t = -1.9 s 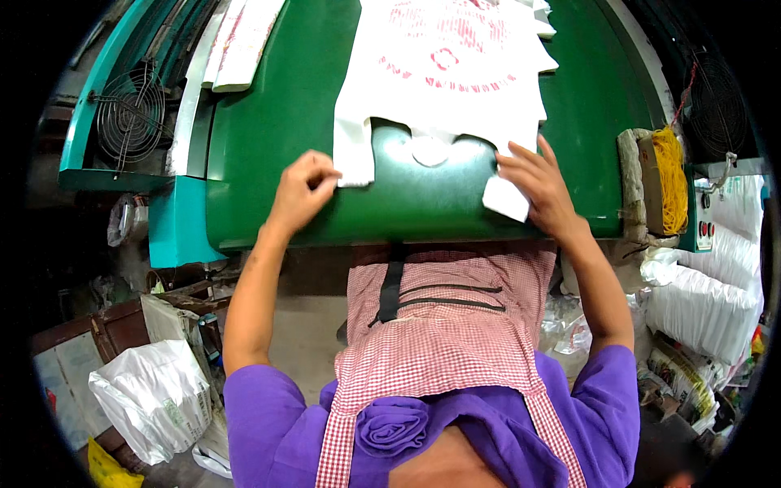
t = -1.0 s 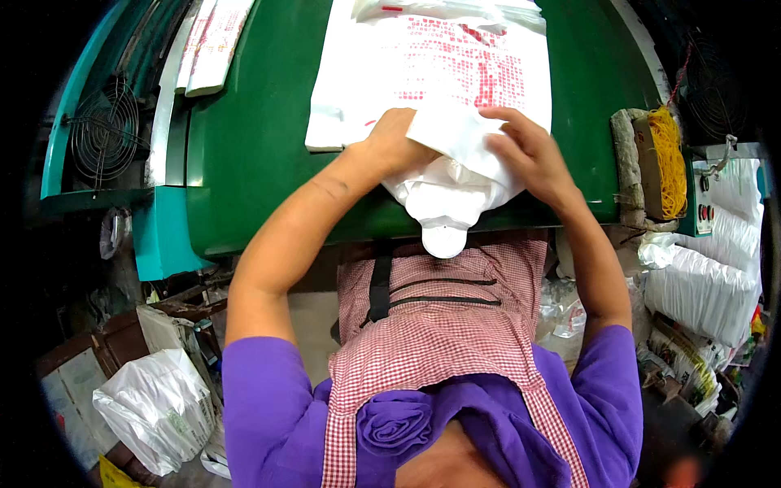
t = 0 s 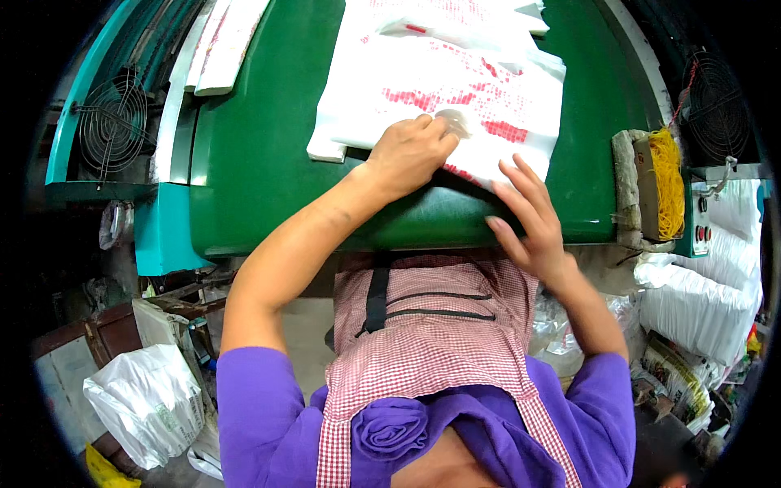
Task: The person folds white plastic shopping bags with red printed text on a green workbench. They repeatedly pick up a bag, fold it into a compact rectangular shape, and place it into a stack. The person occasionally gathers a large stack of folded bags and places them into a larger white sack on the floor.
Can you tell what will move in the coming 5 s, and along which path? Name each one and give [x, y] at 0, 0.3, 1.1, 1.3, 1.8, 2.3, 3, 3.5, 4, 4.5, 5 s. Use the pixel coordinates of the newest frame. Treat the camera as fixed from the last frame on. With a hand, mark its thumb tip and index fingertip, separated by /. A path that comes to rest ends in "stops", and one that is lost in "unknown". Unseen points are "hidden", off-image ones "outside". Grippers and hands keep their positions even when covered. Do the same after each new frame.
stack of white plastic bags with red print: [451, 104] [461, 178] [462, 176] [469, 178] [474, 182] [430, 142] [364, 97] [289, 70] [254, 34] stops
stack of white plastic bags with red print: [433, 15] [433, 15] [433, 15] [433, 15] [433, 15] [433, 15] [433, 15] [433, 15] [428, 100] [429, 120] [431, 107]
yellow rubber band: hidden hidden hidden hidden hidden hidden [359, 90] [283, 51] hidden hidden hidden
left hand: [438, 159]/[448, 144] [411, 211]/[431, 203] [421, 208]/[448, 192] [414, 187]/[430, 165] [468, 181]/[471, 146] [413, 155]/[423, 125] [327, 93]/[314, 63] [270, 66]/[258, 17] [333, 249]/[364, 216] [432, 172]/[416, 159] [416, 175]/[429, 155]
right hand: [496, 221]/[502, 180] [557, 186]/[536, 171] [499, 250]/[501, 193] [515, 222]/[516, 206] [651, 204]/[659, 195] [488, 138]/[484, 128] [402, 131]/[395, 85] [382, 110]/[386, 81] [472, 255]/[464, 192] [503, 203]/[495, 171] [476, 167]/[476, 128]

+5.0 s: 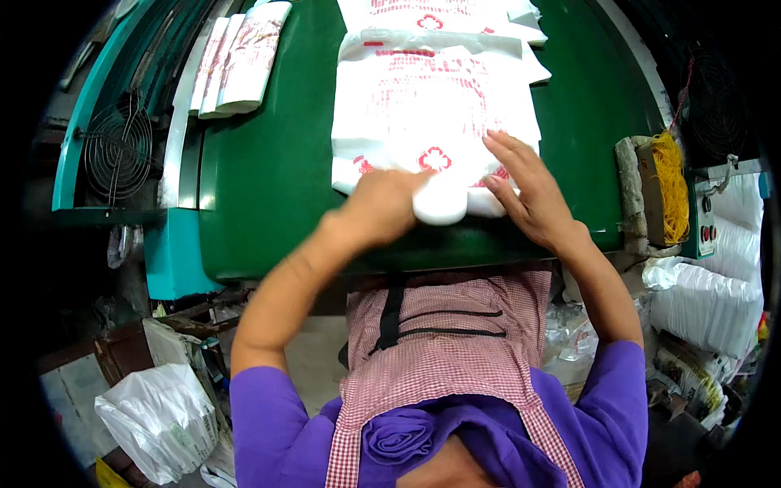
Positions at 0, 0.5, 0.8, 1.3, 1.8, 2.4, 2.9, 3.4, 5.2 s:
stack of white plastic bags with red print: [436, 128] [432, 134] [444, 202] [458, 184] [455, 216] [447, 234] [456, 165] [347, 146] [271, 56]
stack of white plastic bags with red print: [430, 17] [430, 17] [430, 17] [430, 17] [430, 17] [430, 17] [430, 17] [430, 17] [442, 130]
left hand: [424, 197]/[436, 176] [402, 189]/[424, 167] [382, 246]/[402, 231] [392, 206]/[415, 189] [362, 266]/[394, 228] [424, 240]/[423, 211] [424, 173]/[438, 140] [338, 152]/[378, 192] [355, 265]/[370, 240]
right hand: [483, 187]/[481, 148] [498, 250]/[495, 213] [515, 212]/[505, 181] [526, 218]/[494, 199] [480, 268]/[488, 238] [682, 217]/[686, 219] [514, 160]/[504, 159] [514, 174]/[496, 166] [536, 267]/[521, 233]

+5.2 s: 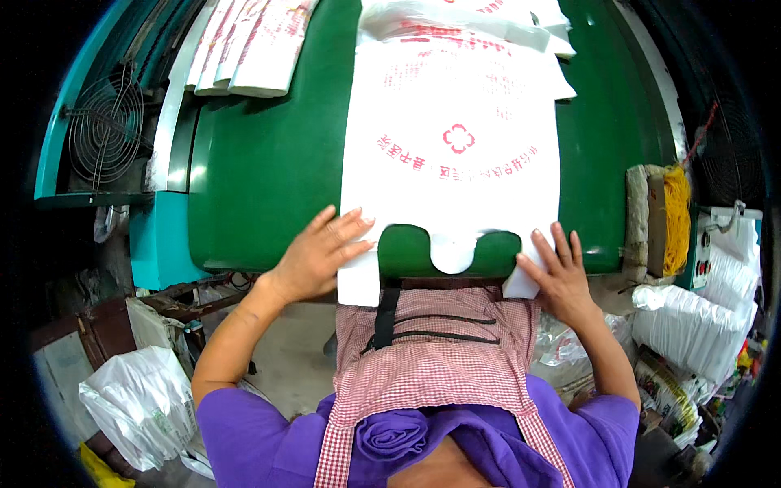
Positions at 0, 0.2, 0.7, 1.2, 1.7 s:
stack of white plastic bags with red print: [455, 134] [456, 136] [450, 136] [441, 134] [435, 210]
left hand: [353, 266]/[371, 243] [414, 198]/[415, 190] [428, 241]/[455, 218] [422, 204]/[446, 172] [395, 249]/[406, 233]
right hand: [533, 281]/[524, 248] [541, 268]/[533, 244] [485, 197]/[484, 172] [486, 249]/[489, 205] [506, 252]/[493, 220]

